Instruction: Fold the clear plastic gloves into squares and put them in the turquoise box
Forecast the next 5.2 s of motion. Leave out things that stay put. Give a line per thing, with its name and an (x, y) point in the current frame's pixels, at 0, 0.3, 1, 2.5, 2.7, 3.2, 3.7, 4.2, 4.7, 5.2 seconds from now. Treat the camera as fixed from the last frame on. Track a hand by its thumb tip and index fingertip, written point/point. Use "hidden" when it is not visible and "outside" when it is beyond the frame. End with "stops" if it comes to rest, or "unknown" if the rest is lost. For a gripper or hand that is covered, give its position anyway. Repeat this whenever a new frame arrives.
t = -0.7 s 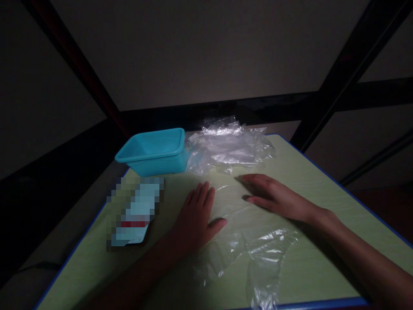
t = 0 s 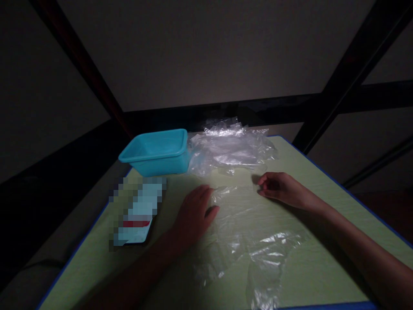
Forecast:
left hand: (214, 206)/(215, 192) (212, 204)/(215, 198) (205, 200)/(207, 203) (217, 236)/(226, 234) (219, 259)/(228, 244) (207, 192)/(206, 193) (223, 216)/(230, 200) (231, 230)/(230, 200) unknown
right hand: (258, 192)/(259, 189) (258, 188)/(257, 181) (258, 181)/(264, 186) (274, 211)/(270, 207) (295, 225)/(274, 216) (253, 199)/(245, 199) (245, 231)/(229, 197) (246, 230)/(230, 189) (254, 212)/(243, 180) (249, 214)/(236, 197)

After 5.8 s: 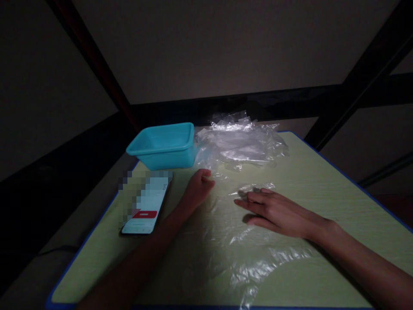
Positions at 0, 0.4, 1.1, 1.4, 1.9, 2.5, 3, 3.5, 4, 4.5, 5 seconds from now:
clear plastic glove: (240, 224) (238, 226) (238, 226) (238, 226) (238, 226) (240, 227) (245, 231) (245, 232) (245, 231) (244, 225) (241, 218)
left hand: (211, 183)/(211, 176) (214, 181)/(215, 182) (212, 179)/(215, 177) (212, 183)/(217, 177) (214, 180)/(221, 175) (222, 195)/(227, 188) (227, 209)/(237, 204) (237, 214)/(243, 203) (235, 212)/(240, 208) (228, 204)/(236, 189) (221, 196)/(228, 181)
right hand: (245, 223)/(233, 205) (244, 222)/(232, 205) (242, 217)/(233, 204) (242, 217)/(233, 205) (242, 212)/(235, 201) (245, 208)/(240, 199) (285, 182)/(272, 186) (266, 192)/(254, 197) (267, 189)/(263, 194) (268, 181)/(262, 183) (267, 183)/(258, 180)

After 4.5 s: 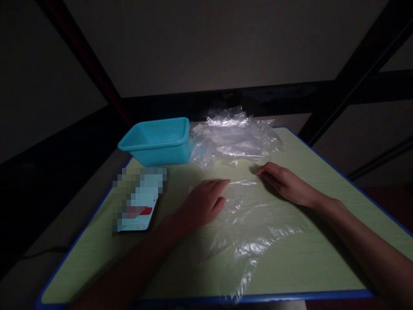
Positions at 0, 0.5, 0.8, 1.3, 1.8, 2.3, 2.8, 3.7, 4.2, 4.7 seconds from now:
clear plastic glove: (239, 219) (236, 212) (235, 210) (237, 209) (237, 211) (237, 211) (237, 211) (237, 204) stops
left hand: (223, 198)/(231, 184) (217, 191)/(224, 176) (215, 188)/(223, 179) (234, 223)/(241, 227) (225, 289)/(232, 257) (221, 253)/(225, 261) (221, 272)/(227, 266) (230, 223)/(229, 225) (232, 215)/(229, 198) (228, 206)/(228, 192)
right hand: (262, 175)/(257, 177) (262, 177)/(253, 175) (259, 182)/(252, 182) (243, 228)/(252, 232) (244, 229)/(251, 231) (244, 228)/(251, 229) (243, 228)/(252, 229) (249, 235)/(246, 226) (246, 226)/(235, 215) (252, 232)/(235, 215)

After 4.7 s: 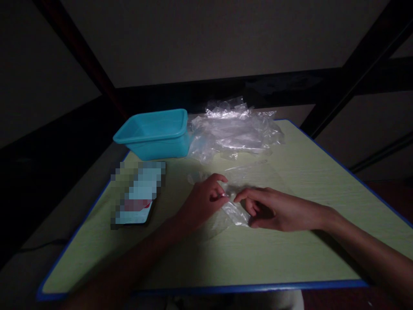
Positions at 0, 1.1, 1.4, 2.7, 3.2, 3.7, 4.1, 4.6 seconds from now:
left hand: (227, 199)/(228, 185) (225, 197)/(230, 186) (226, 197)/(230, 186) (259, 276)/(259, 218) (256, 254)/(256, 208) (250, 238)/(240, 194) (243, 222)/(236, 185) (213, 185)/(215, 170)
right hand: (251, 225)/(234, 207) (256, 228)/(236, 206) (256, 217)/(238, 207) (253, 189)/(254, 194) (252, 186)/(251, 190) (262, 176)/(256, 179) (262, 174)/(257, 176) (263, 170)/(252, 165)

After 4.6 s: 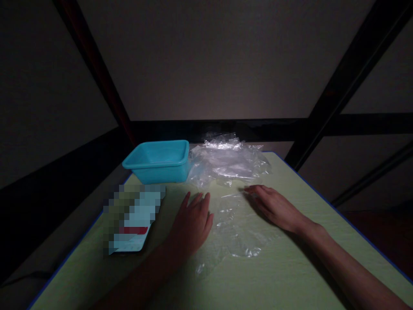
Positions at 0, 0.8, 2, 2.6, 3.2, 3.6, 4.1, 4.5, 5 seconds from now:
clear plastic glove: (232, 226) (234, 228) (230, 247) (235, 244) (233, 245) stops
left hand: (210, 212)/(212, 197) (207, 209)/(213, 200) (190, 234)/(201, 217) (193, 254)/(213, 226) outside/(226, 267) (206, 274)/(218, 251) (207, 269)/(215, 255) (204, 287)/(216, 254) (207, 270)/(217, 256)
right hand: (254, 199)/(244, 194) (251, 203)/(243, 196) outside/(275, 266) outside/(258, 248) outside/(240, 282) outside/(245, 276) (275, 299)/(249, 261) (280, 294)/(249, 268) (277, 299)/(251, 269)

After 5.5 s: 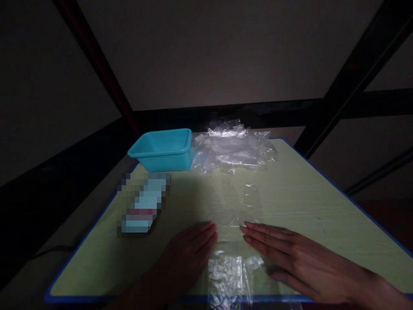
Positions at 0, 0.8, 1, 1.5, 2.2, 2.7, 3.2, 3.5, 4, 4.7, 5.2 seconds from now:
clear plastic glove: (232, 234) (234, 237) (233, 237) (233, 238) (235, 223) (232, 207) (232, 204) stops
left hand: (209, 249)/(219, 238) (209, 246)/(221, 240) (211, 246)/(219, 236) (211, 243)/(219, 240) (210, 227)/(213, 234) (212, 215)/(209, 220) (216, 213)/(212, 221) (215, 208)/(212, 209) (211, 208)/(211, 203) (212, 209)/(210, 202) (211, 219)/(206, 192)
right hand: (271, 273)/(243, 241) (271, 261)/(244, 242) (271, 261)/(244, 241) (267, 255)/(243, 239) (262, 227)/(253, 237) (250, 200)/(254, 215) (245, 199)/(249, 203) (252, 202)/(252, 189) (250, 218)/(244, 183) (257, 214)/(251, 180) (256, 212)/(254, 182)

